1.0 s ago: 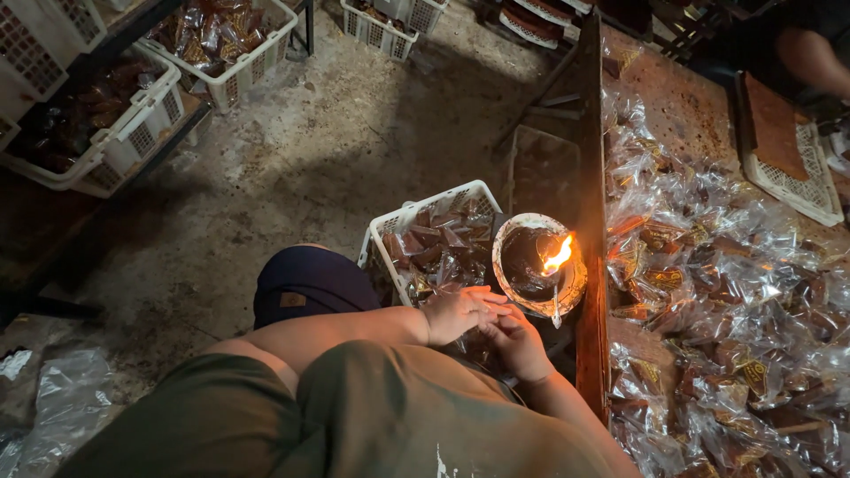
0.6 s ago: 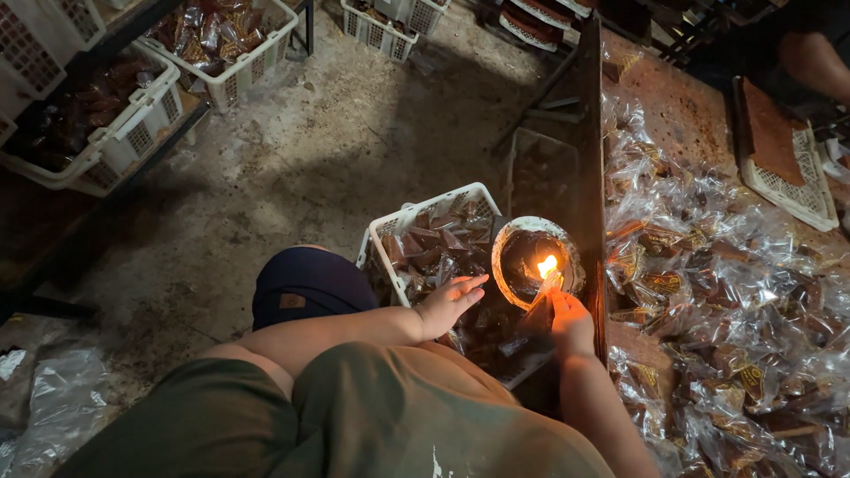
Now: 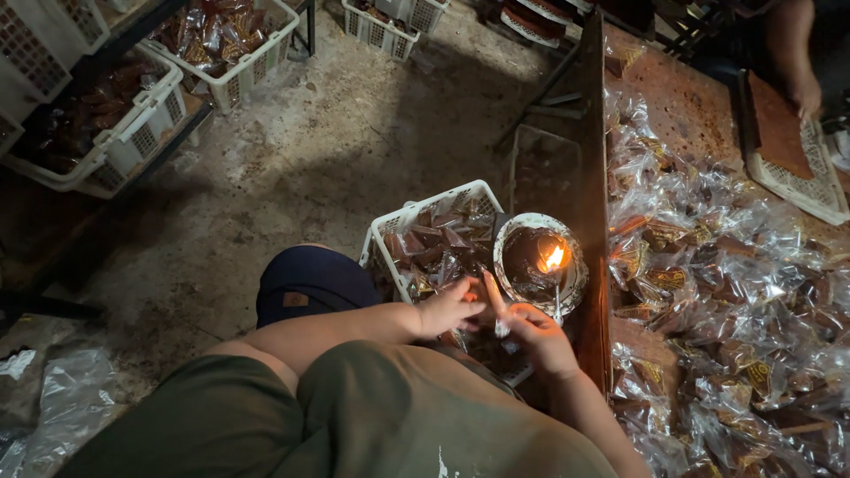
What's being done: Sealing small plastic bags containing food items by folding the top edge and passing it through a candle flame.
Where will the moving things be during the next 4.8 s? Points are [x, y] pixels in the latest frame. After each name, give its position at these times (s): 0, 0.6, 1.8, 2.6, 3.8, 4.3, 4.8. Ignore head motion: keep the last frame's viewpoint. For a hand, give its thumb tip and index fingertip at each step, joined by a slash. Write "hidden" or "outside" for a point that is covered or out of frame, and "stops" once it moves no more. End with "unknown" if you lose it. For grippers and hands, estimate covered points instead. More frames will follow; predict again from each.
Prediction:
small clear bag of brown food with yellow label: [645, 373] [645, 373] [648, 318] [518, 343] [543, 293] [526, 334] hidden
left hand: [484, 310]/[480, 290] [455, 256]/[445, 241] [514, 320]/[519, 292] [506, 328]/[503, 323] [534, 309]/[527, 318] [511, 327]/[508, 313] [486, 323]/[471, 301]
right hand: [505, 319]/[511, 332] [525, 334]/[517, 337] [647, 330]/[634, 335] [537, 325]/[548, 303] [570, 314]/[560, 307] [527, 326]/[519, 350] [614, 378]/[635, 359]

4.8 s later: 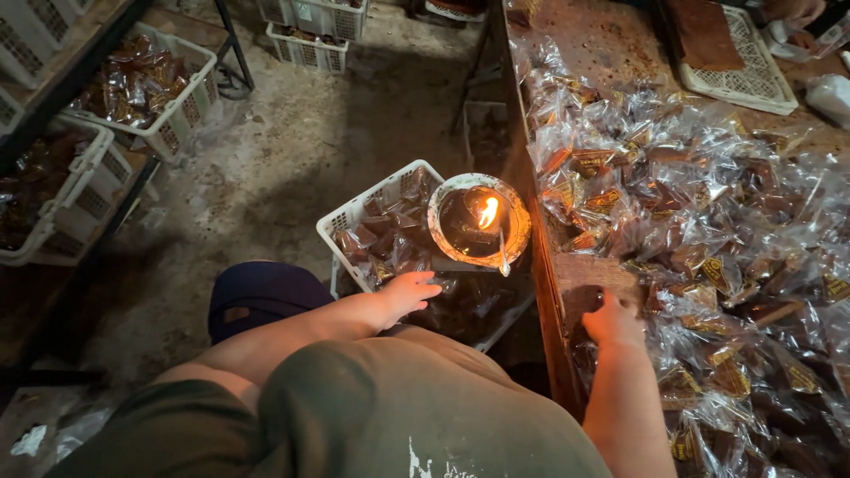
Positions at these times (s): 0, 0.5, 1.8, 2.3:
small clear bag of brown food with yellow label: hidden [484, 316] [459, 302] [457, 285]
left hand: [440, 290]/[427, 275] [467, 321]/[470, 265] [456, 289]/[454, 287] [455, 309]/[451, 298]
right hand: [586, 315]/[605, 291] [493, 291]/[490, 266] [480, 286]/[482, 275] [499, 259]/[500, 256]

